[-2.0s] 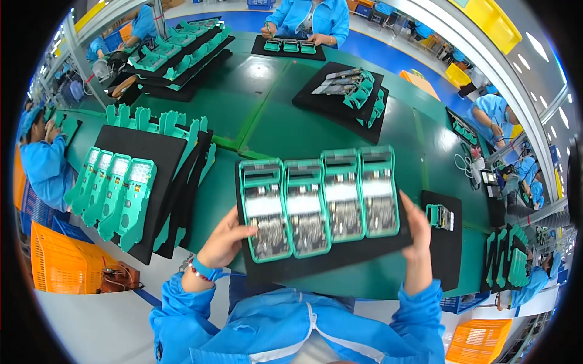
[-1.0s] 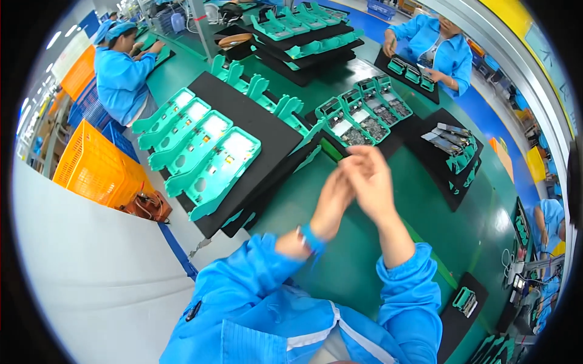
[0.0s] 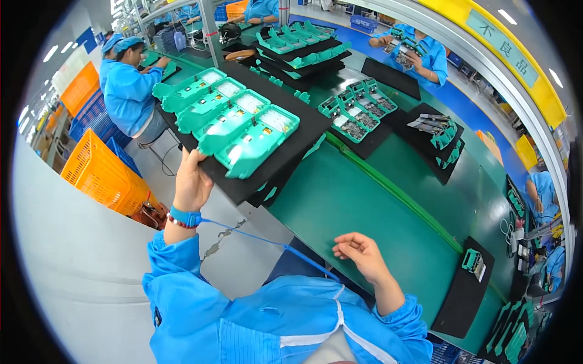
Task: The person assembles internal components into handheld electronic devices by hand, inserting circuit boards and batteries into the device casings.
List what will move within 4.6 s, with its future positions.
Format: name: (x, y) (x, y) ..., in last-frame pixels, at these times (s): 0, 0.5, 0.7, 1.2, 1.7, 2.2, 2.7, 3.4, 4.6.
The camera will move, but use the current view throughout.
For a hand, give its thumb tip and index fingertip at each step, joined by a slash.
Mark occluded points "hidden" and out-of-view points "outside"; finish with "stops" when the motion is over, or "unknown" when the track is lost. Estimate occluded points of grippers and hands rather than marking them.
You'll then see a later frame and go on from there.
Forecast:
black foam tray of empty green casings: (244, 126) (358, 239) (395, 229) (371, 252) stops
green device casing with keypad: (263, 139) (322, 280) (356, 231) (362, 221) stops
circuit board assembly with green end cap: (474, 263) (474, 263) (474, 263) (474, 263) (474, 263) (478, 261) (356, 261) (331, 260) (372, 272)
left hand: (199, 148)/(204, 130) (286, 205)/(303, 214) (310, 200)/(335, 202) (332, 225)/(340, 208) (338, 259)/(351, 238) (331, 251)/(340, 236) (355, 232)/(367, 247) (340, 236)/(348, 232) (375, 287)/(381, 253)
right hand: (341, 244)/(336, 240) (420, 238)/(414, 227) (427, 259)/(426, 246) (381, 313)/(380, 307) (451, 285)/(454, 279) (482, 272)/(477, 275) (375, 283)/(386, 264) (390, 273)/(398, 266) (380, 280)/(381, 272)

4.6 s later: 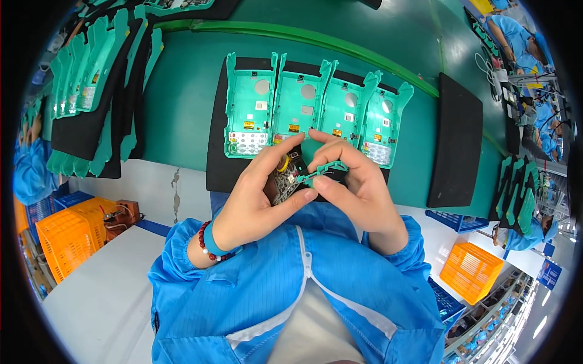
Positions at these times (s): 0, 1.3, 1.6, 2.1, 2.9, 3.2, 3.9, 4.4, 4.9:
green device casing with keypad: (250, 109) (250, 109) (250, 109) (250, 109) (249, 116) (252, 114) (222, 114) (231, 159) (227, 162)
circuit board assembly with green end cap: (296, 177) (306, 187) (300, 187) (297, 115) (254, 111) (256, 110) (229, 96) (236, 109) (244, 124)
left hand: (313, 196)/(302, 138) (287, 204)/(299, 173) (281, 203)/(292, 188) (245, 169)/(248, 156) (237, 176)/(251, 157) (243, 175)/(254, 150) (205, 164)/(205, 137) (174, 183)/(200, 156) (184, 211)/(192, 182)
right hand: (314, 186)/(311, 171) (312, 211)/(310, 179) (308, 222)/(301, 200) (307, 133)/(324, 82) (229, 91)/(254, 55) (245, 73)/(261, 52) (248, 84)/(272, 28) (230, 183)/(268, 112) (254, 162)/(264, 88)

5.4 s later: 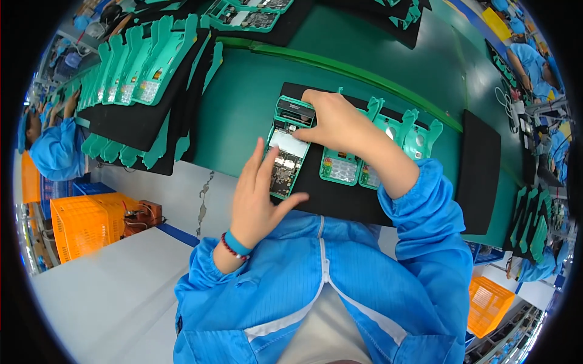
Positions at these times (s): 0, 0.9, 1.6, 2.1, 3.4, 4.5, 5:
circuit board assembly with green end cap: (290, 144) (291, 142) (322, 200) (329, 219) (320, 197) (326, 153) (285, 147)
left hand: (301, 197)/(280, 153) (304, 174)/(270, 129) (297, 218)/(334, 187) (299, 226)/(342, 209) (293, 217)/(324, 182) (265, 197)/(281, 185) (273, 200)/(273, 191)
right hand: (296, 132)/(306, 106) (299, 130)/(310, 116) (353, 165)/(338, 160) (354, 193)/(347, 187) (350, 223)/(351, 143) (350, 130)/(344, 115) (290, 135)/(298, 119)

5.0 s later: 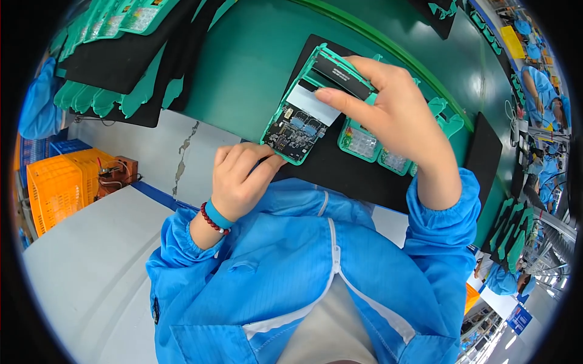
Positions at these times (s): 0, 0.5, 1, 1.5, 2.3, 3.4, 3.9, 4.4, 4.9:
green device casing with keypad: (305, 109) (304, 104) (303, 103) (294, 118) (309, 121) (312, 120) (310, 121) (317, 116) (320, 112)
circuit board assembly with green end cap: (312, 106) (306, 99) (304, 98) (298, 114) (311, 116) (313, 115) (312, 116) (314, 114) (318, 109)
left hand: (275, 166)/(278, 157) (271, 164)/(288, 141) (280, 162)/(301, 138) (293, 163)/(270, 107) (288, 157)/(298, 123) (293, 161)/(307, 131) (289, 160)/(304, 130) (319, 141)/(298, 73) (317, 143)/(306, 88)
right hand: (323, 94)/(330, 77) (310, 59)/(329, 43) (315, 62)/(329, 29) (313, 121)/(320, 83) (313, 81)/(321, 60) (319, 80)/(340, 73) (302, 91)/(333, 71) (312, 88)/(335, 78) (349, 124)/(366, 98)

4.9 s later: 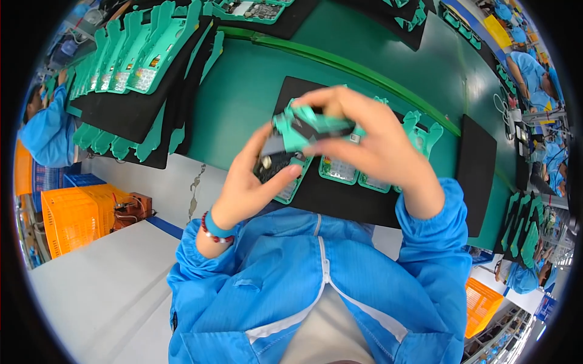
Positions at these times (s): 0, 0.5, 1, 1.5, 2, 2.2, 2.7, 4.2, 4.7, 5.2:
green device casing with keypad: (291, 177) (291, 177) (291, 177) (291, 177) (291, 177) (291, 177) (291, 177) (291, 177) (291, 177) (293, 160)
circuit board assembly with green end cap: (291, 144) (312, 197) (313, 208) (311, 209) (318, 215) (313, 208) (304, 209) (303, 215) (304, 211) (318, 111)
left hand: (298, 173)/(284, 126) (285, 213)/(314, 179) (281, 214)/(319, 196) (283, 223)/(316, 197) (291, 225)/(328, 205) (285, 224)/(321, 197) (280, 218)/(301, 197) (273, 219)/(298, 197) (289, 233)/(306, 180) (268, 202)/(270, 188)
right hand: (315, 154)/(326, 129) (353, 226)/(330, 147) (340, 203)/(329, 171) (341, 198)/(324, 175) (353, 198)/(331, 181) (341, 186)/(323, 180) (330, 232)/(333, 160) (339, 236)/(321, 182) (322, 239)/(314, 189) (335, 103)/(345, 85)

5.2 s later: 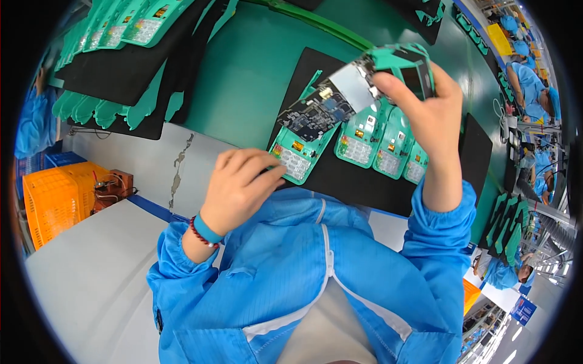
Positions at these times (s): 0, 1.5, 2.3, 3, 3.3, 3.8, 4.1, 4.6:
green device casing with keypad: (304, 138) (312, 120) (323, 122) (313, 113) (308, 131) (330, 125) (336, 150) (347, 164)
circuit board assembly with green end cap: (352, 88) (316, 112) (320, 115) (317, 108) (314, 129) hidden hidden hidden
left hand: (274, 183)/(279, 168) (291, 177)/(303, 154) (301, 180)/(309, 155) (308, 177)/(314, 150) (299, 174)/(309, 157) (278, 186)/(293, 151) (254, 166)/(296, 156) (262, 177)/(312, 170)
right hand: (374, 83)/(382, 66) (313, 89)/(328, 69) (322, 89)/(335, 71) (323, 94)/(339, 62) (330, 131)/(337, 102) (365, 151)/(407, 77) (362, 185)/(397, 113) (371, 187)/(400, 130)

